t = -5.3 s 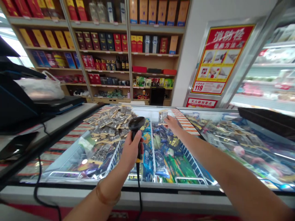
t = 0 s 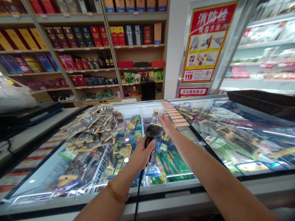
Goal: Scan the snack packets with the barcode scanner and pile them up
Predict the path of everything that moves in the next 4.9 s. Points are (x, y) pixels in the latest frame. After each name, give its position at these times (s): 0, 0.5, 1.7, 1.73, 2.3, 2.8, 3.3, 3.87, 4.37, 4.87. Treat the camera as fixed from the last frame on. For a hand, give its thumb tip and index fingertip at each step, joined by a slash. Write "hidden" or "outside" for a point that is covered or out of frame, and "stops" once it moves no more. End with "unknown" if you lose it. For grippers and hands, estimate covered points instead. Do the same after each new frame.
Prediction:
black and yellow barcode scanner: (152, 134) (131, 127) (132, 120) (135, 121) (137, 128) (141, 129) (150, 131) (151, 132) (137, 128) (70, 138)
clear snack packet with tan edges: hidden hidden hidden hidden (204, 116) (157, 114) (157, 115) (158, 114) (160, 115) (115, 107)
left hand: (157, 140)/(153, 143) (136, 131)/(135, 136) (139, 122)/(137, 128) (142, 123)/(139, 129) (143, 132)/(141, 136) (145, 133)/(142, 138) (152, 139)/(149, 144) (153, 140)/(149, 145) (143, 129)/(141, 136) (77, 138)/(84, 145)

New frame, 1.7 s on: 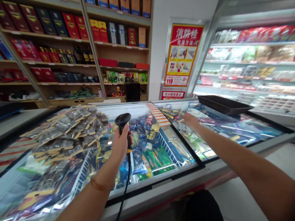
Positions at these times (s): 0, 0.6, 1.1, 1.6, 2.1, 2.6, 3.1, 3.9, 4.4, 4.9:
black and yellow barcode scanner: (123, 123) (125, 129) (129, 130) (137, 132) (138, 133) (125, 130) (47, 146) (73, 137) (130, 125) (133, 129)
clear snack packet with tan edges: hidden (182, 117) (143, 116) (144, 117) (144, 116) (145, 117) (100, 110) hidden hidden hidden
left hand: (130, 125)/(127, 130) (131, 133)/(129, 137) (133, 134)/(130, 139) (140, 139)/(136, 144) (141, 140)/(137, 145) (132, 130)/(129, 137) (57, 145)/(64, 152) (79, 137)/(82, 144) (136, 126)/(133, 131) (139, 132)/(136, 137)
right hand: (183, 119)/(181, 118) (180, 121)/(184, 118) (144, 115)/(143, 114) (143, 116)/(144, 115) (143, 116)/(144, 115) (146, 116)/(146, 116) (101, 112)/(105, 109) (113, 110)/(114, 112) unknown

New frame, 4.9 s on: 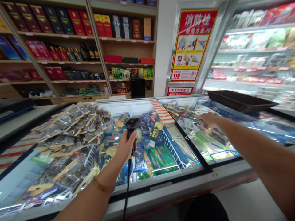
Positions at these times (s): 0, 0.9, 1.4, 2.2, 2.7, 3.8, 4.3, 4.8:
black and yellow barcode scanner: (132, 126) (137, 129) (142, 130) (137, 127) (59, 125) (140, 121) (135, 125) (138, 125)
clear snack packet with tan edges: (201, 122) (147, 113) (147, 114) (121, 127) (99, 139) (86, 152) stops
clear snack packet with tan edges: hidden hidden hidden hidden hidden (218, 130) (192, 121) (173, 118)
left hand: (138, 130)/(135, 134) (141, 132)/(138, 137) (146, 136)/(142, 139) (143, 131)/(138, 135) (67, 124)/(72, 132) (146, 121)/(143, 127) (142, 124)/(138, 130) (144, 126)/(141, 132)
right hand: (205, 119)/(202, 119) (147, 113)/(148, 112) (147, 113)/(150, 113) unknown

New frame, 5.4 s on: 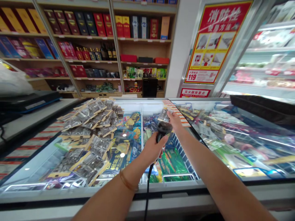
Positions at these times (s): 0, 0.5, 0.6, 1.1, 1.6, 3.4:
black and yellow barcode scanner: (163, 130) (163, 131) (163, 131) (160, 130) (95, 123) (160, 127)
clear snack packet with tan edges: (164, 115) (165, 115) (164, 115) (163, 116) (143, 117) (105, 147)
left hand: (169, 135)/(164, 138) (170, 137)/(164, 139) (169, 138)/(164, 139) (167, 133)/(160, 137) (103, 123)/(103, 130) (167, 132)/(161, 135)
right hand: (166, 112)/(165, 112) (167, 111)/(165, 112) (167, 111)/(165, 112) (165, 111)/(167, 117) (139, 123)/(143, 118) unknown

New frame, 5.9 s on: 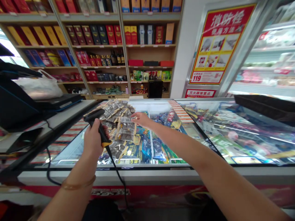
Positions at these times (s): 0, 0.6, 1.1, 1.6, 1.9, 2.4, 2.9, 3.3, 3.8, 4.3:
black and yellow barcode scanner: (94, 119) (106, 118) (160, 120) (183, 126) (192, 120) (188, 125) (190, 123) (189, 124) (185, 125) (184, 126)
clear snack packet with tan edges: (126, 121) (124, 127) (124, 127) (124, 127) (124, 127) (124, 127) (153, 115) (161, 116) (159, 116) (158, 115)
left hand: (100, 118)/(101, 123) (113, 116)/(112, 122) (167, 118)/(163, 121) (172, 128)/(166, 126) (141, 125)/(136, 123) (125, 130)/(110, 131) (153, 118)/(146, 114) (163, 116)/(158, 113) (159, 118)/(155, 117) (158, 119)/(154, 117)
right hand: (130, 121)/(130, 119) (140, 119)/(140, 118) (168, 125)/(163, 126) (184, 133)/(183, 131) (190, 129)/(190, 128) (185, 131)/(185, 130) (187, 127)/(186, 128) (186, 127)/(184, 128) (182, 133)/(185, 134) (182, 133)/(184, 134)

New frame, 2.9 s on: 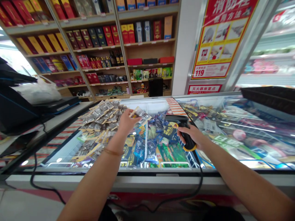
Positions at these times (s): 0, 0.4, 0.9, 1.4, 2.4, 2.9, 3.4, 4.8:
black and yellow barcode scanner: (181, 123) (180, 124) (176, 126) (176, 126) (245, 123) (204, 120) (170, 121) (174, 124)
clear snack packet with tan edges: (115, 138) (115, 138) (115, 138) (115, 138) (115, 138) (115, 138) hidden (150, 116)
clear snack packet with tan edges: (141, 115) (152, 116) (151, 116) (151, 115) hidden hidden hidden hidden
left hand: (141, 118)/(135, 115) (155, 116)/(150, 113) (151, 118)/(148, 117) (150, 119)/(147, 117) unknown
right hand: (176, 128)/(177, 129) (175, 128)/(176, 128) (173, 134)/(177, 135) (173, 134)/(177, 135) (236, 126)/(242, 128) (198, 124)/(204, 126) (165, 124)/(169, 125) (168, 128)/(173, 128)

